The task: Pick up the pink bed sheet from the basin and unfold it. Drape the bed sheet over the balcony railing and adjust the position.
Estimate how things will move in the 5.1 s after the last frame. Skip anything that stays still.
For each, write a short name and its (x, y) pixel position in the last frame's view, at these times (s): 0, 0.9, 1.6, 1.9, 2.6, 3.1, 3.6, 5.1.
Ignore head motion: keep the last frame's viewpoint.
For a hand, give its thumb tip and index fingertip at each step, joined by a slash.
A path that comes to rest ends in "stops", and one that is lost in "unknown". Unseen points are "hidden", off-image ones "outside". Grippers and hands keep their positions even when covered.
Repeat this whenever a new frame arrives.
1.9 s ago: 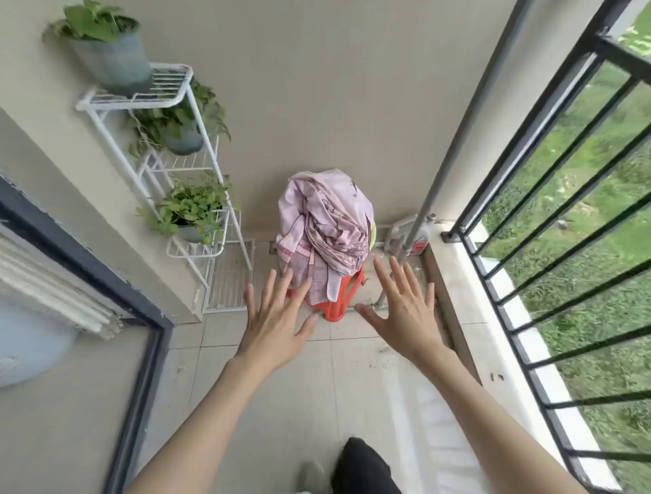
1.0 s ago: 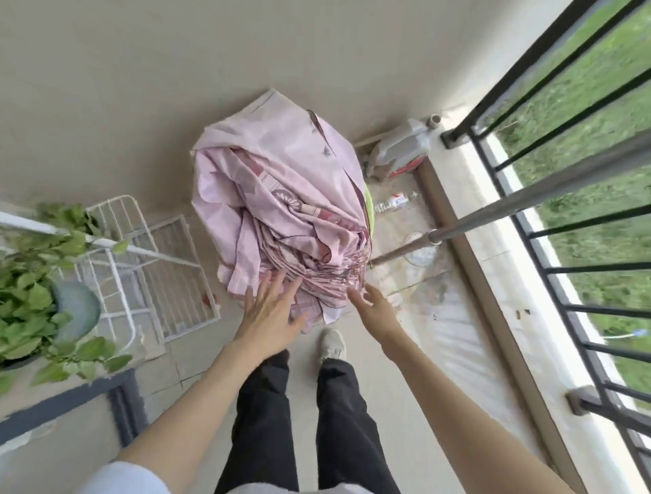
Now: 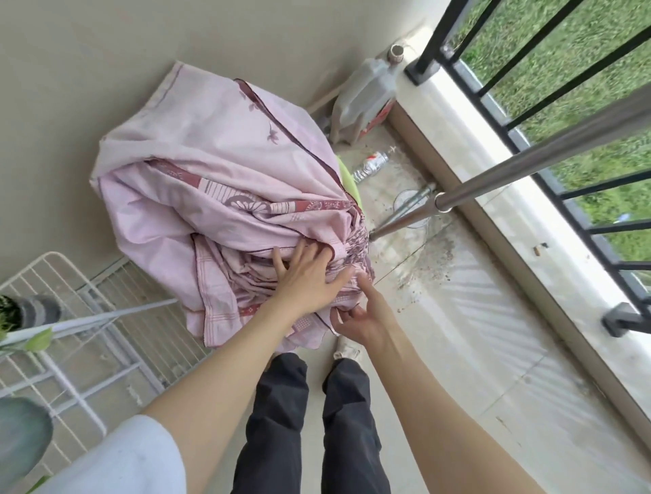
pink patterned bed sheet: (244, 204) (225, 135) outside outside hidden hidden hidden hidden

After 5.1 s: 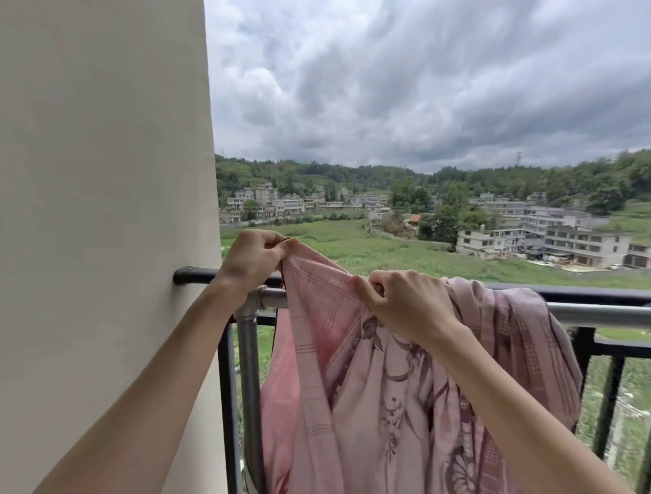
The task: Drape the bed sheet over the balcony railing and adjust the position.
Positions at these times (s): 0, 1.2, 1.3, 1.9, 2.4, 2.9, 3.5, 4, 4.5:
pink patterned bed sheet: (407, 392) (395, 413) (395, 404) (391, 417) (399, 419) (379, 448) (350, 436) (354, 428) (377, 437)
left hand: (297, 237)/(300, 245) (265, 490)/outside outside outside (236, 493)/(246, 471) (247, 345)/(255, 347) (227, 295)/(227, 292) (319, 317)/(317, 323) (309, 321)/(305, 328)
right hand: (352, 273)/(374, 295) outside/(305, 480) outside outside outside (310, 435)/(296, 404) (341, 333)/(351, 311) (361, 320)/(374, 319) (416, 324)/(428, 319)

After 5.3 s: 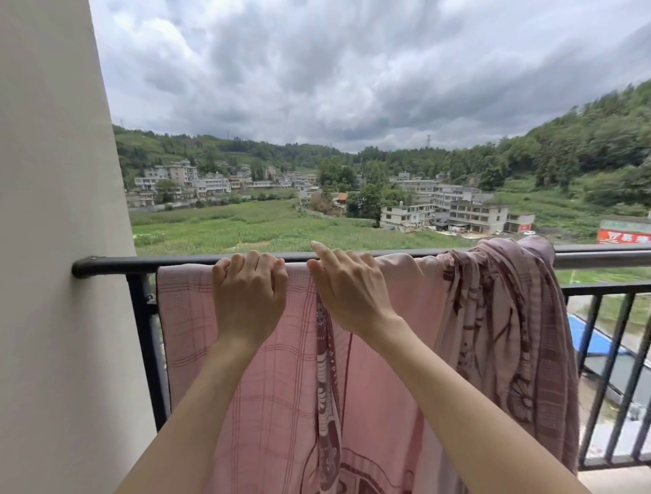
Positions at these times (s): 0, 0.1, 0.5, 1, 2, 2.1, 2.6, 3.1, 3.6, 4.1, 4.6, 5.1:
pink patterned bed sheet: (361, 382) (355, 382) (366, 388) (375, 394) (399, 421) (396, 429) (394, 435) (382, 439) (391, 427) (423, 436) (400, 429) (402, 432)
left hand: (275, 261)/(269, 275) (272, 266)/(265, 280) (283, 284)/(276, 293) (290, 297)/(285, 306) (402, 327)/(388, 321) (399, 332)/(384, 327) (381, 334)/(369, 332) (384, 335)/(370, 329) (387, 335)/(371, 330) (381, 334)/(366, 328) stops
right hand: (312, 259)/(316, 246) (335, 266)/(341, 269) (412, 270)/(410, 274) (393, 288)/(399, 300) (438, 341)/(453, 314) (443, 344)/(454, 318) (467, 350)/(483, 341) (451, 341)/(446, 346) (494, 299)/(490, 302) (548, 323)/(578, 307) (442, 335)/(442, 326) (485, 320)/(477, 311)

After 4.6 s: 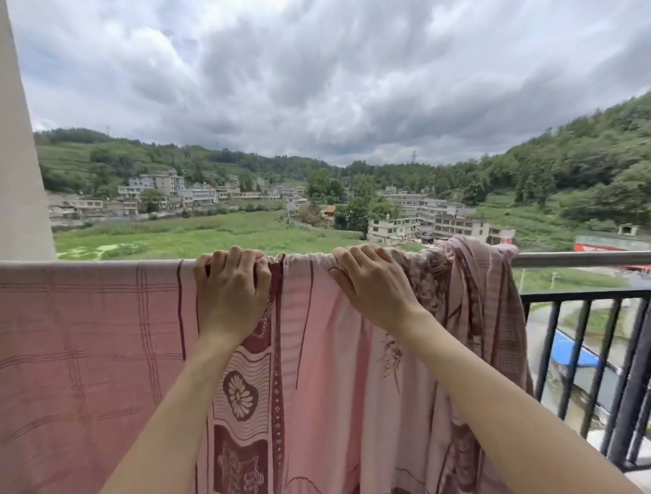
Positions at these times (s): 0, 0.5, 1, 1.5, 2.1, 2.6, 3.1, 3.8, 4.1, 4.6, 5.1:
pink patterned bed sheet: (280, 372) (282, 375) (292, 369) (287, 372) (310, 371) (297, 350) (254, 362) (337, 354) (334, 352) (334, 335) (380, 326)
left hand: (261, 260)/(256, 266) (257, 260)/(252, 265) (247, 257)/(243, 263) (235, 255)/(234, 260) (274, 257)/(269, 243) (412, 270)/(398, 259) (364, 256)/(342, 244) (310, 232)/(292, 235) (286, 235)/(274, 236) (340, 248)/(338, 231) (393, 238)/(385, 228)
right hand: (335, 265)/(343, 260) (386, 251)/(383, 246) (367, 242)/(364, 229) (403, 242)/(402, 244) (430, 255)/(432, 244) (471, 263)/(494, 278) (396, 255)/(394, 272) (511, 229)/(518, 239) (532, 234)/(545, 251) (389, 236)/(389, 226) (431, 246)/(424, 224)

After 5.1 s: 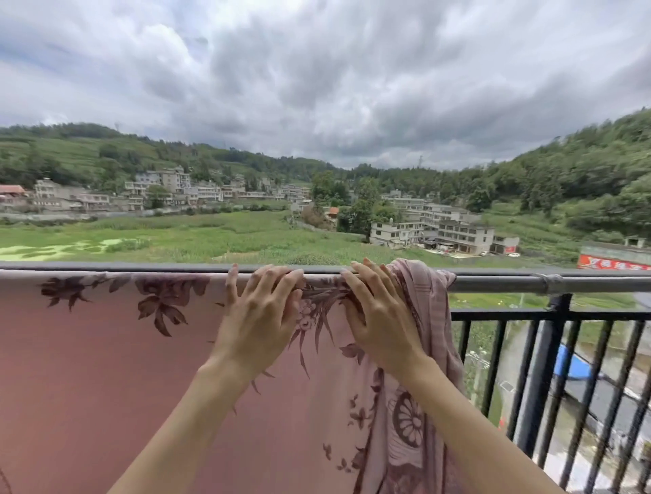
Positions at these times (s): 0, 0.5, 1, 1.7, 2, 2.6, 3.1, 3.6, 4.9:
pink patterned bed sheet: (275, 392) (301, 392) (305, 390) (393, 385) (402, 365) (513, 386) (577, 393) (646, 396) outside
left hand: (296, 292)/(298, 275) (332, 283)/(328, 264) (330, 276)/(317, 259) (368, 260)/(353, 238) (480, 258)/(455, 248) (476, 249)/(446, 239) (482, 249)/(442, 239) outside/(630, 240) outside
right hand: (348, 298)/(344, 271) (377, 294)/(395, 292) (450, 262)/(448, 271) (518, 257)/(520, 264) (528, 253)/(523, 279) (611, 222)/(616, 241) outside outside outside

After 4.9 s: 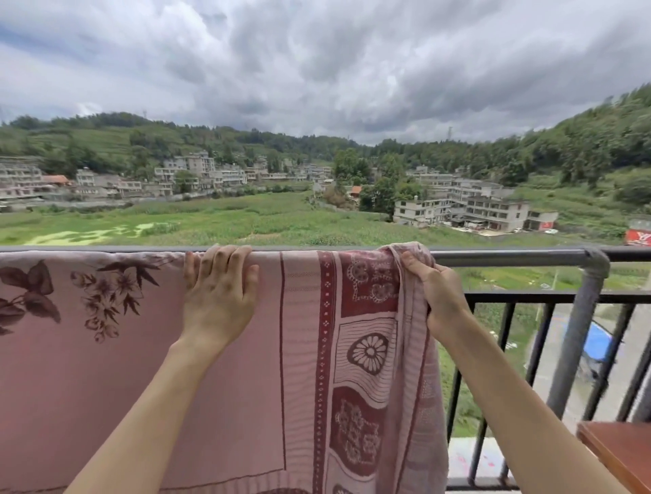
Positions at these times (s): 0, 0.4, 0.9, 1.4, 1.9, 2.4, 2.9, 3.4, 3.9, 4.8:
pink patterned bed sheet: (239, 372) (183, 391) (145, 389) (70, 400) outside outside outside hidden hidden hidden
left hand: (253, 266)/(246, 246) (297, 281)/(289, 253) (166, 283)/(163, 266) (262, 307)/(253, 287) (180, 299)/(162, 296) (42, 280)/(49, 276) outside outside outside unknown
right hand: (398, 255)/(390, 262) (380, 253)/(368, 269) (332, 266)/(322, 274) (265, 266)/(252, 276) (179, 257)/(164, 272) (54, 289)/(63, 275) outside outside outside outside

